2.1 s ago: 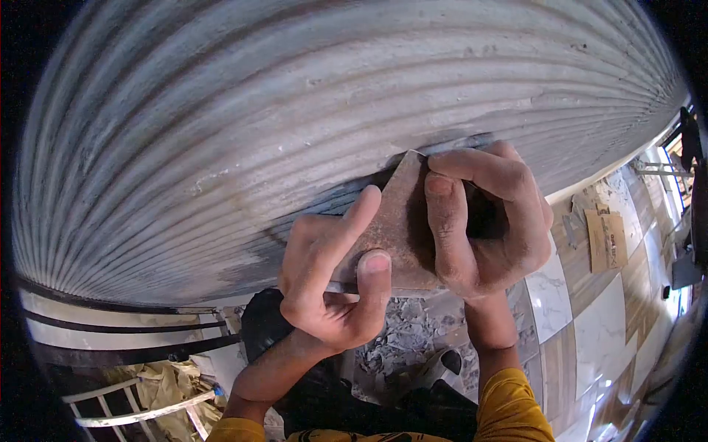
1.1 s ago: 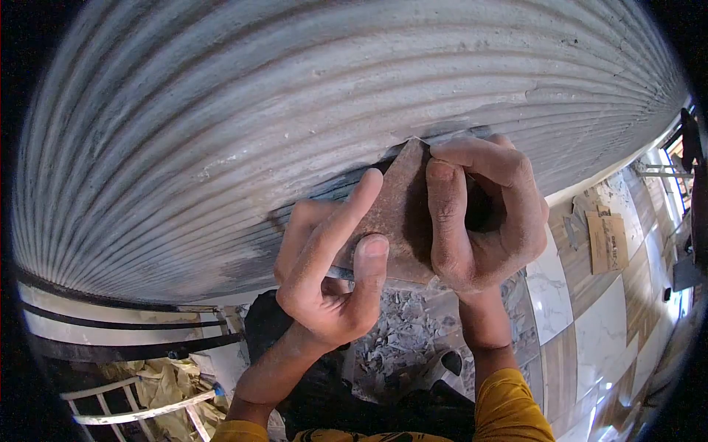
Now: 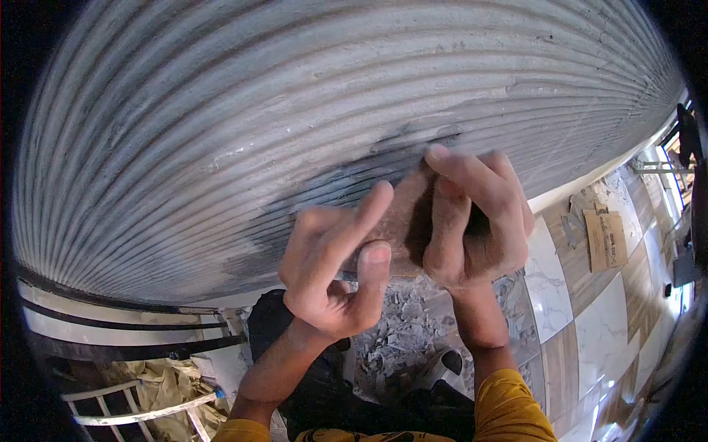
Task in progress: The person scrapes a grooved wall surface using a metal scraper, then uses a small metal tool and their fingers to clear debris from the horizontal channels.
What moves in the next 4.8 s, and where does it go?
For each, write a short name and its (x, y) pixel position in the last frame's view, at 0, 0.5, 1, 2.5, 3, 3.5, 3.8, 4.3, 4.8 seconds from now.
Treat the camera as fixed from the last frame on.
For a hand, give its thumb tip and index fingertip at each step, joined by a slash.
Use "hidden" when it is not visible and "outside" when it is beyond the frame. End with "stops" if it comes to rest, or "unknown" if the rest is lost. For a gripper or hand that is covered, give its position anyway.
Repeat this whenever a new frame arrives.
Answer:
rusty flat metal scraper: (403, 224) (361, 228) (353, 254) (414, 217) (415, 210) (415, 215) (416, 213) (420, 210) (422, 208)
left hand: (378, 241)/(376, 188) (336, 245)/(325, 192) (318, 271)/(308, 222) (388, 212)/(389, 162) (387, 207)/(388, 158) (389, 207)/(392, 161) (391, 207)/(393, 159) (391, 206)/(386, 160) (393, 204)/(395, 155)
right hand: (431, 186)/(438, 150) (410, 149)/(443, 143) (419, 134)/(432, 150) (451, 160)/(464, 141) (458, 149)/(466, 142) (460, 150)/(463, 143) (467, 150)/(468, 141) (461, 150)/(467, 141) (465, 146)/(471, 142)

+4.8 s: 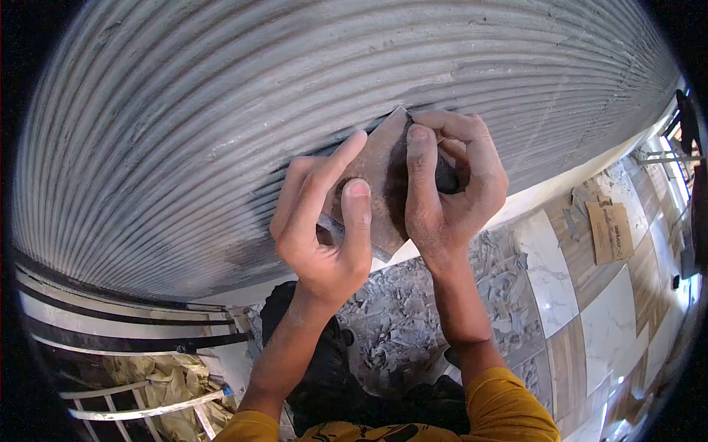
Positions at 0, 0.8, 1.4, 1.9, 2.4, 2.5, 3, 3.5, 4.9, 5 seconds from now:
rusty flat metal scraper: (382, 183) (335, 220) (338, 230) (348, 222) (352, 227) (356, 226) (361, 222) (367, 217) (368, 190) (369, 188)
left hand: (355, 180)/(353, 139) (297, 224)/(290, 189) (302, 237)/(296, 199) (314, 231)/(309, 194) (319, 233)/(316, 197) (322, 231)/(320, 195) (329, 228)/(327, 193) (345, 223)/(335, 192) (337, 186)/(341, 145) (339, 183)/(340, 145)
right hand: (420, 128)/(424, 124) (413, 121)/(416, 117) (429, 127)/(441, 121) (411, 128)/(420, 125) (475, 110)/(487, 121) (461, 123)/(479, 126) (411, 132)/(405, 118) (399, 140)/(410, 116) (394, 155)/(412, 134) (399, 149)/(417, 134)

